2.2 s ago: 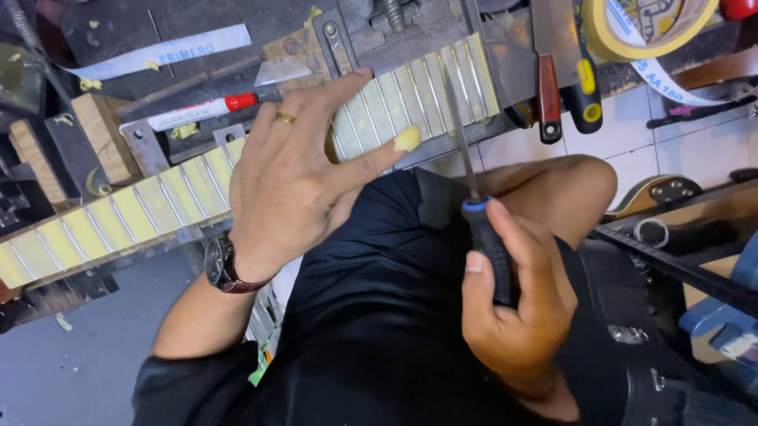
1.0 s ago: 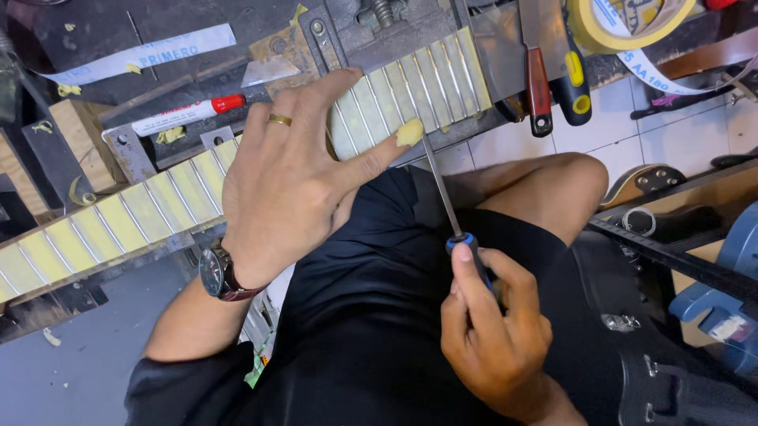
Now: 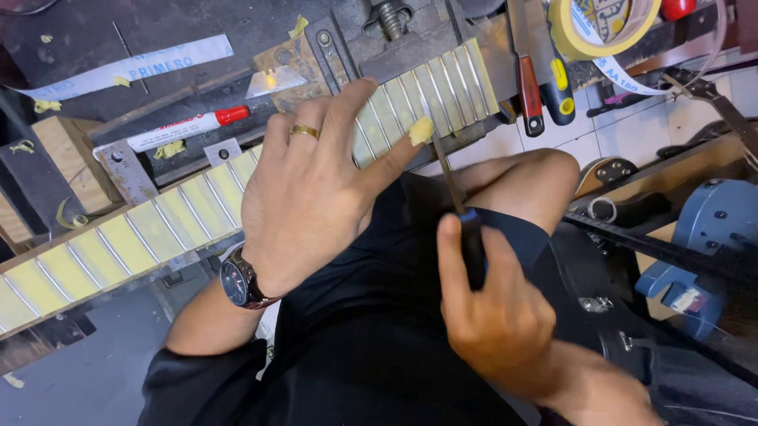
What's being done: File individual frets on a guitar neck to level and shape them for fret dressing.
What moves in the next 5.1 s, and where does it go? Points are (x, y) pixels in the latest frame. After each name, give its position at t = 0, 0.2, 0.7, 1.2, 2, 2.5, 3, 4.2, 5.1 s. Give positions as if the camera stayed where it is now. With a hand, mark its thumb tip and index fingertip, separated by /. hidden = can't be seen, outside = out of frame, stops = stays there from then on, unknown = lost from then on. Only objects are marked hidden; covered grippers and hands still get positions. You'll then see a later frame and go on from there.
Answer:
fret file with black and blue handle: (456, 195) (436, 141) (453, 177) (465, 219) (463, 196) (442, 138) (508, 199) (469, 217) (468, 214)
left hand: (362, 155)/(412, 134) (376, 158)/(407, 140) (362, 157)/(420, 131) (358, 155)/(420, 140) (351, 161)/(427, 129) (371, 151)/(420, 135) (390, 150)/(411, 99) (377, 141)/(430, 134) (372, 139)/(426, 132)
right hand: (469, 251)/(447, 219) (465, 193)/(430, 161) (491, 238)/(445, 199) (481, 273)/(463, 245) (487, 250)/(468, 220) (456, 201)/(456, 159) (522, 261)/(535, 213) (484, 267)/(486, 234) (480, 265)/(487, 238)

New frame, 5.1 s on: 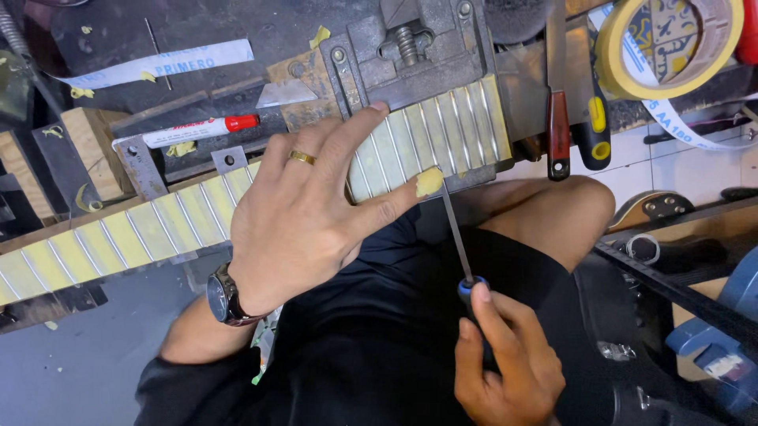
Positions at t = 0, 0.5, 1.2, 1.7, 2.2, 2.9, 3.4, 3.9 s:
fret file with black and blue handle: (463, 260) (464, 258) (438, 163) (443, 168) (447, 181) (448, 190) (449, 187) (451, 211)
left hand: (371, 170)/(424, 173) (370, 174)/(421, 171) (385, 182)/(428, 166) (385, 179)/(431, 175) (391, 181)/(432, 184) (380, 171)/(434, 182) stops
right hand: (468, 315)/(477, 291) (470, 311)/(475, 286) (455, 233)/(450, 184) (457, 237)/(460, 180) (464, 250)/(467, 194) (459, 257)/(463, 202) (470, 254)/(472, 203) (459, 271)/(467, 223)

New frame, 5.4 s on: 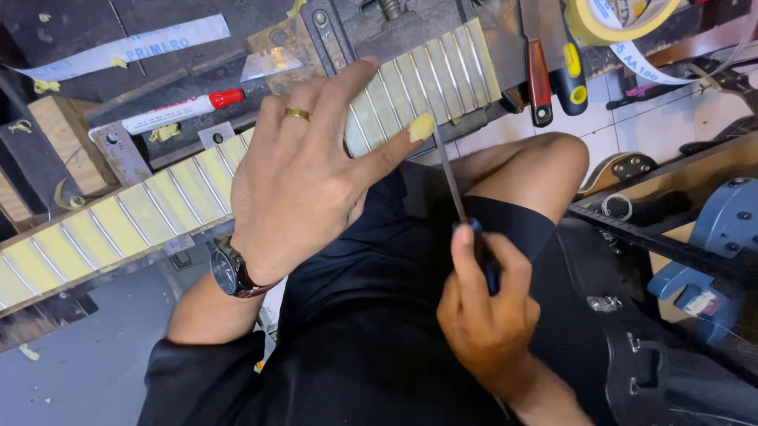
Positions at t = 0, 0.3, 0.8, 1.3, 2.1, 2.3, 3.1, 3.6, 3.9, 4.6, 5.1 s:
fret file with black and blue handle: (459, 207) (459, 213) (455, 204) (440, 152) (511, 210) (486, 198) (513, 200) (499, 219) (470, 206) (448, 206) (418, 124)
left hand: (352, 139)/(414, 127) (341, 137)/(421, 122) (355, 142)/(413, 118) (371, 138)/(405, 119) (383, 147)/(366, 80) (384, 146)/(367, 81) (404, 146)/(382, 62) (397, 172)/(411, 154) (355, 157)/(375, 121) (350, 158)/(392, 127) (342, 152)/(397, 122)
right hand: (472, 252)/(458, 233) (477, 267)/(463, 239) (467, 264)/(454, 226) (464, 233)/(442, 178) (510, 267)/(531, 231) (486, 251)/(503, 223) (510, 248)/(529, 218) (501, 275)/(518, 234) (484, 277)/(499, 227) (463, 276)/(473, 225) (438, 195)/(434, 145)

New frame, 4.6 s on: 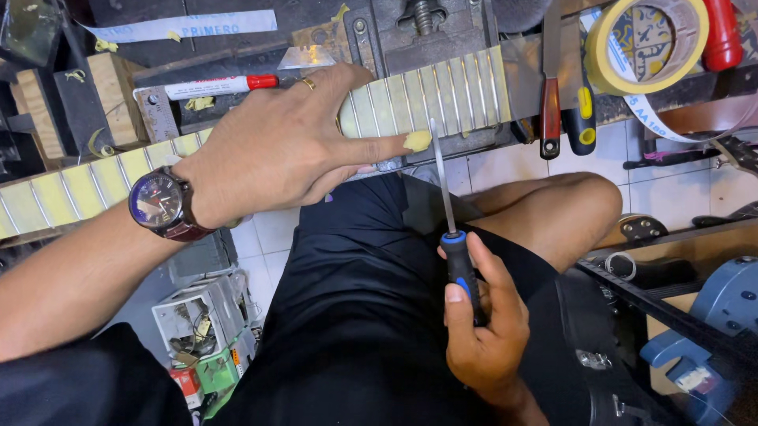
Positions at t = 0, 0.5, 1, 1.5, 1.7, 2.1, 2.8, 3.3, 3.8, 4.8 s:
fret file with black and blue handle: (450, 219) (435, 134) (434, 128) (439, 143) (443, 162) (447, 165) (453, 210) (453, 228) (451, 216) (447, 210)
left hand: (367, 157)/(411, 135) (361, 150)/(417, 131) (371, 145)/(419, 132) (374, 149)/(409, 131) (371, 145)/(407, 129) (373, 142)/(413, 125) (358, 135)/(427, 126) (363, 145)/(421, 138) (351, 133)/(426, 136) (349, 130)/(427, 138)
right hand: (454, 287)/(471, 241) (442, 204)/(446, 155) (444, 198)/(450, 148) (450, 211)/(455, 161) (453, 226)/(459, 179) (457, 231)/(467, 184) (459, 275)/(473, 229) (458, 289)/(472, 245) (454, 278)/(472, 232) (449, 269)/(466, 228)

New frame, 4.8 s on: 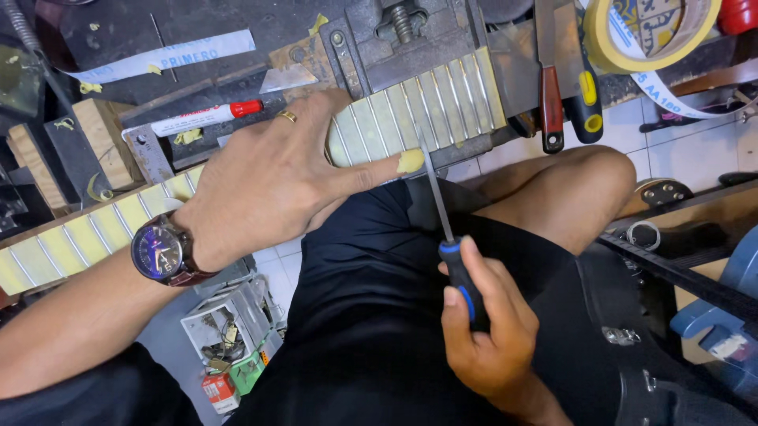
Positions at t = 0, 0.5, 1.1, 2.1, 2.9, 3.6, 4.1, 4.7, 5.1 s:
fret file with black and blue handle: (445, 225) (450, 245) (425, 152) (439, 195) (422, 158) (444, 228) (446, 224) (421, 137) (417, 133)
left hand: (335, 150)/(415, 155) (322, 148)/(415, 155) (355, 159)/(406, 152) (351, 154)/(404, 133) (347, 157)/(392, 128) (338, 153)/(408, 139) (340, 152)/(400, 139) stops
right hand: (453, 287)/(467, 243) (456, 301)/(465, 269) (439, 219)/(441, 167) (456, 267)/(433, 214) (436, 234)/(430, 182) (450, 285)/(448, 255) (454, 287)/(460, 248) (439, 208)/(438, 161) (433, 203)/(430, 154)

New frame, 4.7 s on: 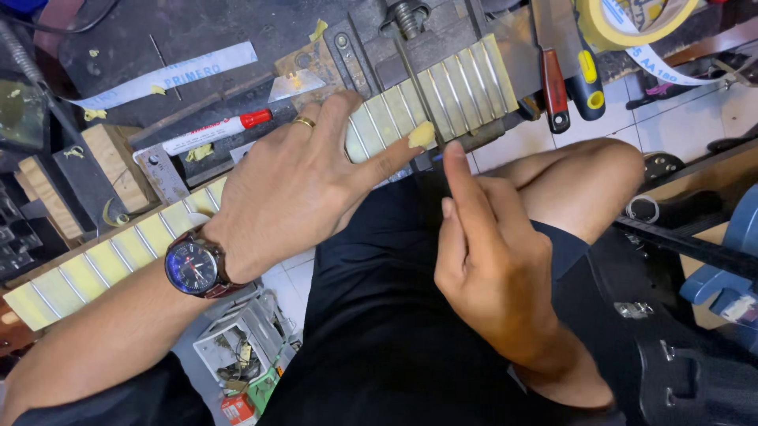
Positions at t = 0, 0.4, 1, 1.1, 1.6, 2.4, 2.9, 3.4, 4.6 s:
fret file with black and blue handle: (434, 133) (430, 129) (471, 225) (464, 208) (441, 147) (473, 226) (455, 184) (443, 145) (435, 150)
left hand: (354, 152)/(414, 130) (357, 157)/(413, 132) (359, 150)/(422, 135) (357, 150)/(419, 136) (358, 154)/(421, 134) (360, 152)/(431, 147) (362, 156)/(420, 140) (360, 155)/(415, 138) (374, 161)/(410, 146)
right hand: (457, 200)/(454, 153) (450, 196)/(446, 148) (489, 276)/(476, 250) (472, 256)/(470, 229) (461, 208)/(459, 168) (483, 267)/(481, 249) (469, 237)/(465, 201) (458, 206)/(456, 164) (464, 226)/(441, 171)

